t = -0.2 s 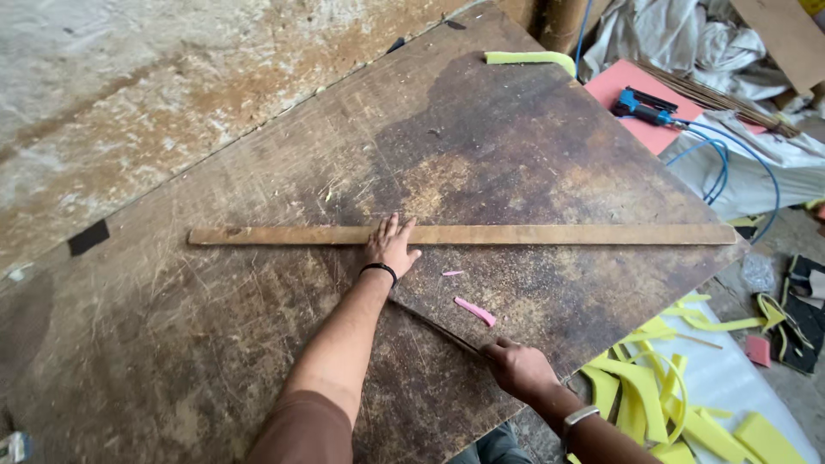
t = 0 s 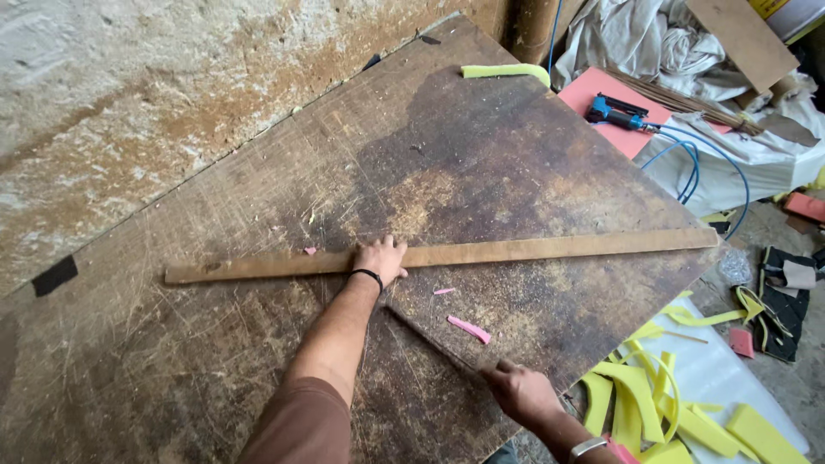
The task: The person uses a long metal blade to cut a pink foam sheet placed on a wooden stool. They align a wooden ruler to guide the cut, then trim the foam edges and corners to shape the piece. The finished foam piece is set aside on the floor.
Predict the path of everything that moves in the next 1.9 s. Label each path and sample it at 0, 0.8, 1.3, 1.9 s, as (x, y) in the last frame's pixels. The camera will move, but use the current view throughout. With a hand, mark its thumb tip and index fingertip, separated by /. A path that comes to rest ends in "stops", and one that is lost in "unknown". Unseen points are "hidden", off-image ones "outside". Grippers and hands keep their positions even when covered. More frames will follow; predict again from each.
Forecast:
long wooden ruler: (442, 255) (299, 282) (79, 439) outside
long metal blade: (440, 345) (389, 304) (210, 447) (135, 453)
left hand: (404, 275)/(397, 246) (281, 420)/(253, 420) outside outside
right hand: (493, 377)/(483, 367) (429, 349)/(427, 338) outside/(254, 453) outside

